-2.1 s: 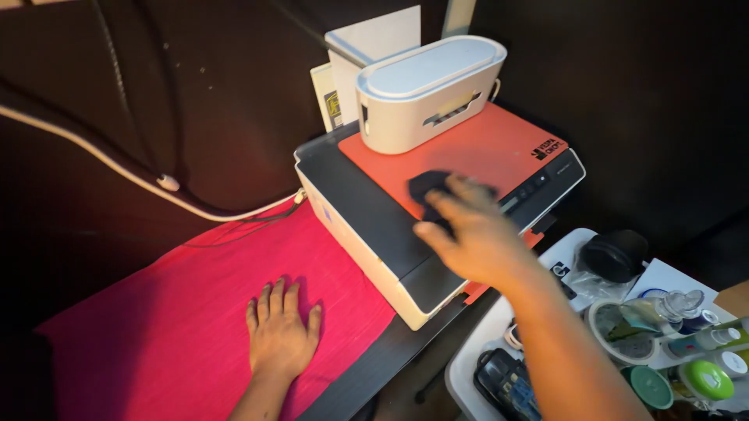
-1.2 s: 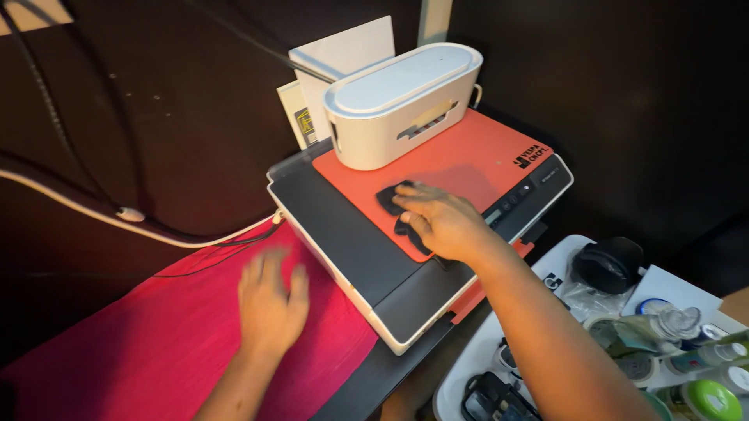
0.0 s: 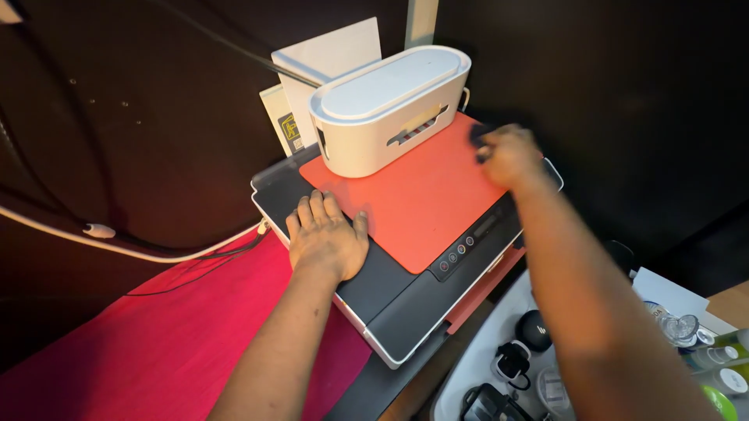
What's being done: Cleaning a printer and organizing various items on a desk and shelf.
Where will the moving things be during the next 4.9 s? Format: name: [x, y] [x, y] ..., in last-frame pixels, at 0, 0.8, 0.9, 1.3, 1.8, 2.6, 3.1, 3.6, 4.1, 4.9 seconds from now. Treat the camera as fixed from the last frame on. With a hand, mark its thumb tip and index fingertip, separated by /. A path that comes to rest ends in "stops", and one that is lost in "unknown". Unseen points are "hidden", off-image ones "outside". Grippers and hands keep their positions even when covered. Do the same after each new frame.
black cleaning cloth: [483, 139] [481, 225] [511, 197] [549, 195] [497, 287] [492, 330] [435, 373] [384, 361] [266, 288] [281, 241]
left hand: [362, 215]/[325, 195] [361, 215]/[322, 194] [361, 214]/[323, 193] [361, 213]/[324, 194] [362, 214]/[325, 193] [362, 213]/[325, 192] [363, 213]/[325, 193] [311, 225]/[313, 212] [267, 279]/[246, 273] [298, 252]/[270, 228]
right hand: [484, 153]/[486, 140] [484, 244]/[487, 227] [510, 211]/[518, 196] [540, 203]/[557, 199] [480, 288]/[486, 282] [503, 305]/[489, 298] [446, 354]/[441, 346] [399, 380]/[405, 344] [332, 298]/[325, 277] [337, 308]/[324, 280]

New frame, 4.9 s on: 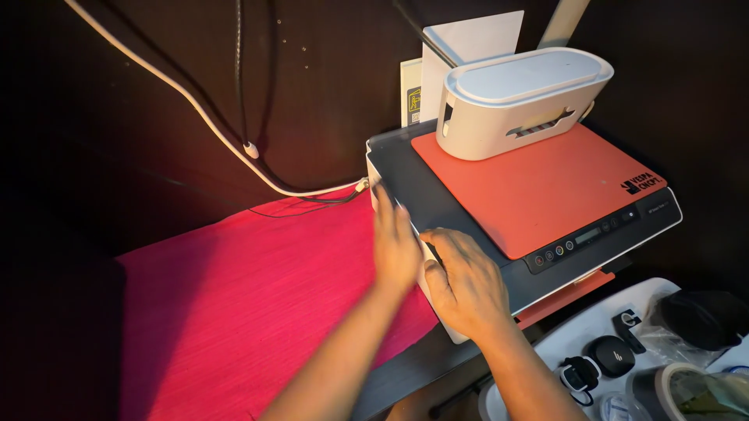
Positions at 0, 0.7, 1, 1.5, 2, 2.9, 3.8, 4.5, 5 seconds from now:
black cleaning cloth: [386, 196] [381, 152] [374, 189] [437, 199] [377, 153] [416, 164] [434, 218] [433, 220] [462, 162]
left hand: [400, 209]/[379, 183] [406, 167]/[397, 163] [428, 199]/[418, 190] [432, 216]/[433, 194] [413, 172]/[408, 149] [413, 172]/[411, 154] [429, 242]/[434, 206] [421, 222]/[437, 208] [464, 180]/[464, 176]
right hand: [434, 263]/[427, 236] [443, 265]/[435, 242] [447, 264]/[440, 243] [450, 270]/[448, 237] [448, 270]/[445, 240] [467, 267]/[461, 232] [440, 266]/[448, 223] [428, 276]/[432, 240] [425, 278]/[429, 247]

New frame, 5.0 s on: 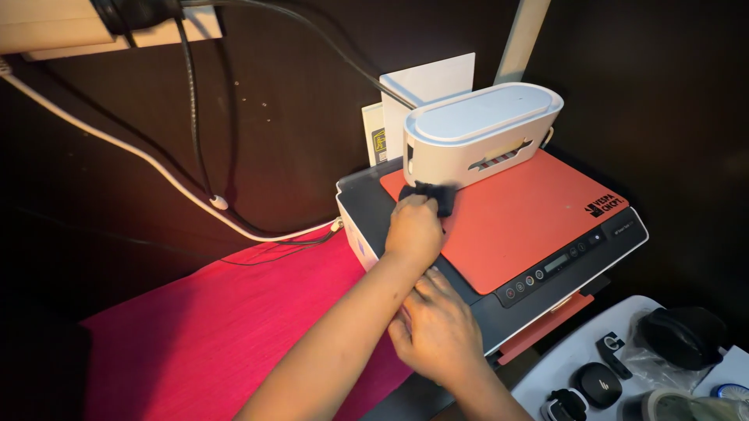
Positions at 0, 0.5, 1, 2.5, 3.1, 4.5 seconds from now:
black cleaning cloth: [429, 196] [492, 270] [391, 220] [402, 328] [353, 257] [368, 311]
left hand: [432, 214]/[432, 209] [468, 270]/[484, 265] [384, 233]/[386, 218] [432, 356]/[417, 328] [351, 252]/[341, 229] [353, 285]/[366, 280]
right hand: [397, 319]/[400, 287] [397, 329]/[400, 289] [395, 322]/[397, 279] [413, 310]/[410, 262] [417, 308]/[411, 263] [441, 305]/[434, 257]

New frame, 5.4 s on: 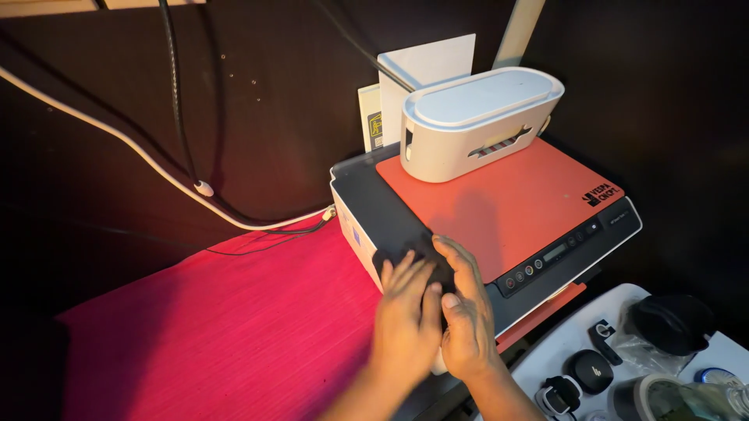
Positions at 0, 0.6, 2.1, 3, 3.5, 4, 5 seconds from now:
black cleaning cloth: [404, 263] [427, 225] [575, 161] [479, 218] [416, 251] outside outside
left hand: [430, 285]/[426, 255] [413, 242]/[413, 229] [562, 178]/[552, 157] [472, 246]/[471, 209] [446, 271]/[435, 227] [393, 419]/[415, 393] outside
right hand: [453, 291]/[442, 243] [449, 301]/[434, 254] [401, 299]/[397, 273] [411, 323]/[406, 305] [436, 291]/[446, 243] outside/[423, 383] outside

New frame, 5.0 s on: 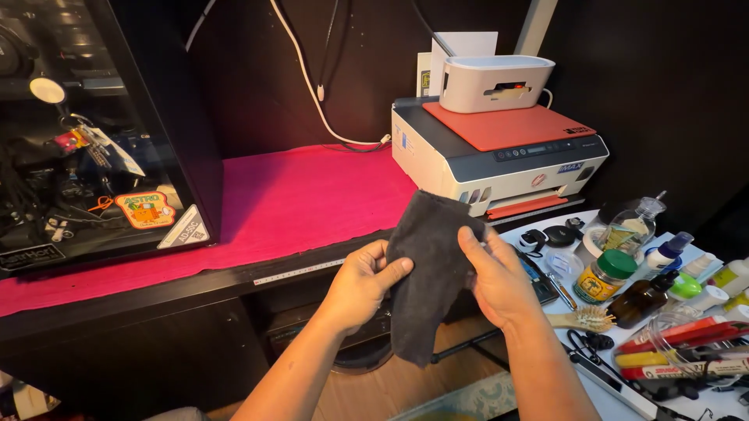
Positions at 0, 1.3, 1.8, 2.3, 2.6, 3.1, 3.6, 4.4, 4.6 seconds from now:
black cleaning cloth: [429, 267] [449, 292] outside outside outside outside hidden hidden hidden
left hand: [411, 262]/[413, 259] [433, 278]/[425, 265] [654, 357]/[628, 335] outside outside outside [506, 227]/[501, 235] [233, 368]/[221, 332] [352, 374]/[342, 341]
right hand: [466, 232]/[454, 227] [459, 271]/[457, 254] [707, 384]/[697, 353] outside outside outside [625, 141]/[610, 119] [298, 337]/[290, 314] [387, 370]/[383, 349]

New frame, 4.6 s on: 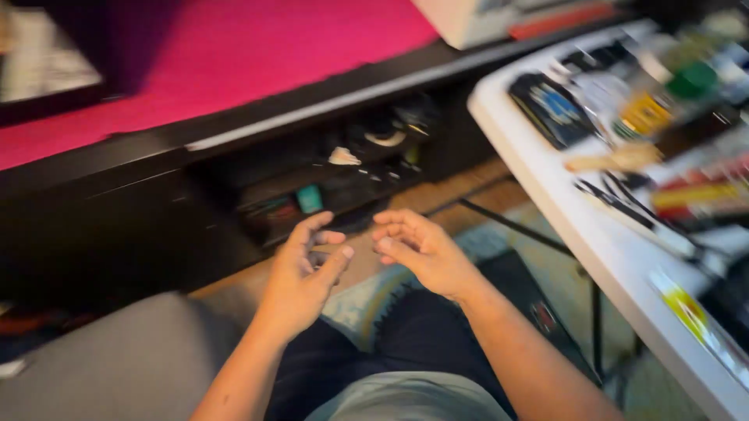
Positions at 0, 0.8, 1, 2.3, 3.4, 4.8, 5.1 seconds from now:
black hard case with sticker: [536, 318] [533, 320] [531, 324] [496, 300] [477, 296] [280, 221] [164, 170]
left hand: [348, 252]/[331, 216] [475, 323]/[458, 291] [471, 331]/[455, 298] [437, 326]/[418, 304] [408, 312]/[388, 294] [310, 274]/[232, 154] [235, 243]/[162, 113]
right hand: [388, 242]/[380, 220] [541, 370]/[566, 370] [554, 384]/[584, 389] [534, 346]/[544, 350] [493, 330]/[509, 326] [439, 220]/[397, 196] [419, 167]/[384, 161]

